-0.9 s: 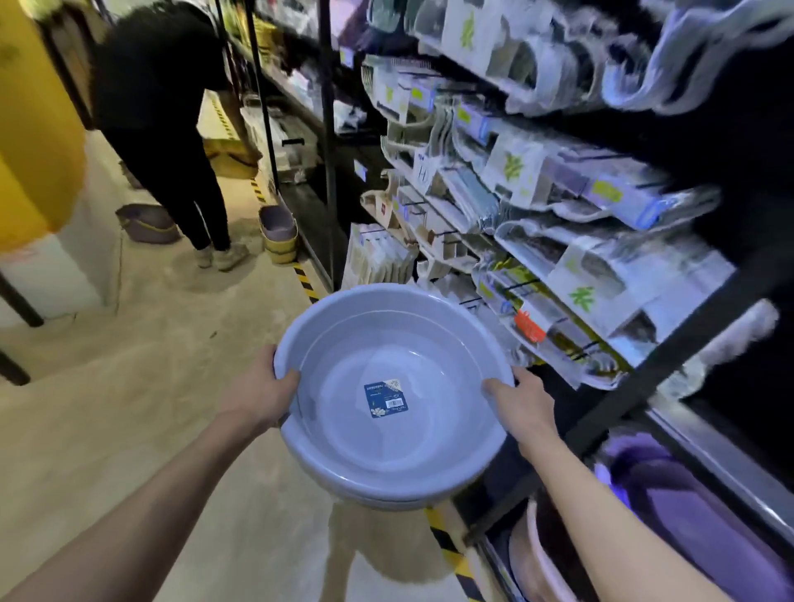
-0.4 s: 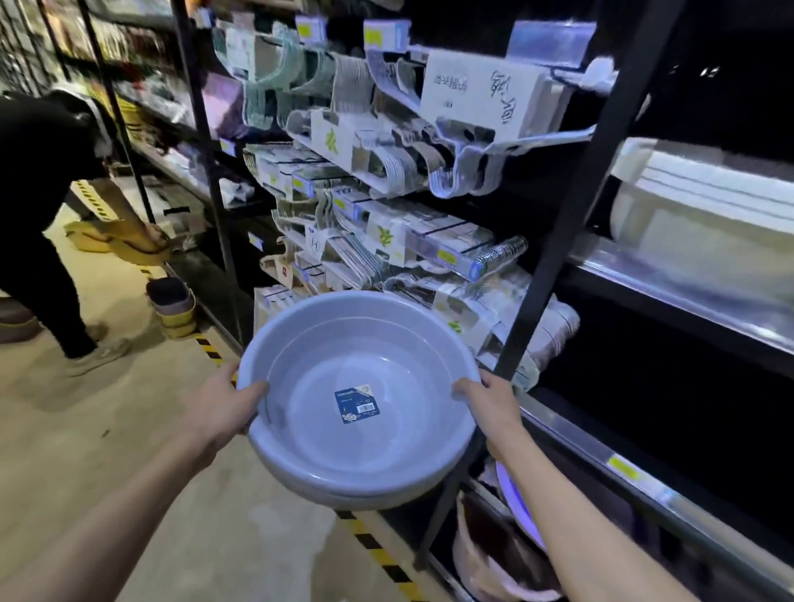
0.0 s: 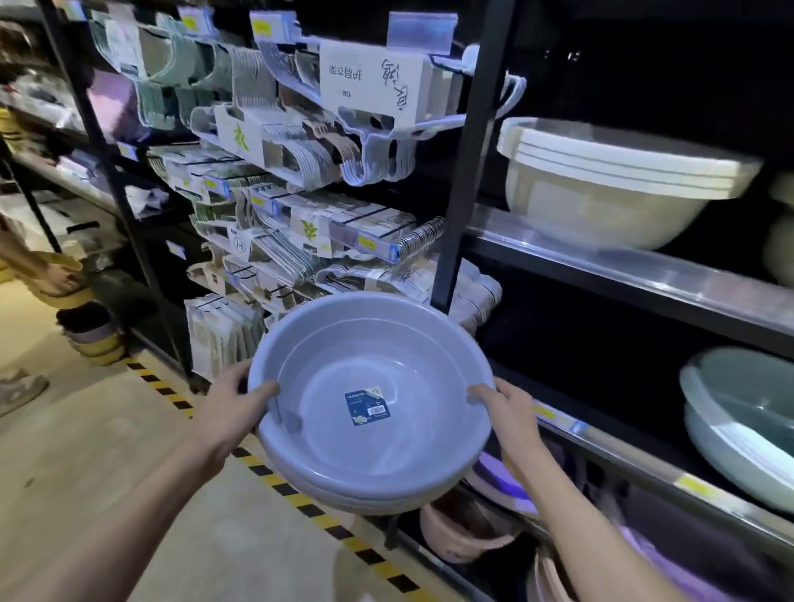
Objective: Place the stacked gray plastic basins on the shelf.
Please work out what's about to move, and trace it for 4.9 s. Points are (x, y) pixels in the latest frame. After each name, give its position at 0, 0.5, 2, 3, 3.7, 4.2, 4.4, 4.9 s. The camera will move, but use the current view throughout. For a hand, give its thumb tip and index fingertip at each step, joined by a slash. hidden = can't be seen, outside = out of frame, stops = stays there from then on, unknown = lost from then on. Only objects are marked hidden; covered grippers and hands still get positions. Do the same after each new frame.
stack of gray and pink plastic basins: (371, 401) (519, 426) (586, 365) (567, 346) (571, 342) stops
left hand: (275, 388)/(280, 372) (424, 390)/(412, 369) (522, 317)/(513, 326) (507, 319)/(492, 319) (540, 379)/(503, 320) (541, 368)/(513, 324) (541, 365)/(514, 327) (544, 360)/(510, 334)
right hand: (471, 394)/(467, 400) (646, 436)/(639, 446) (686, 372)/(683, 376) (645, 364)/(642, 363) (582, 403)/(633, 374) (585, 392)/(625, 382) (584, 390)/(618, 381) (586, 385)/(619, 391)

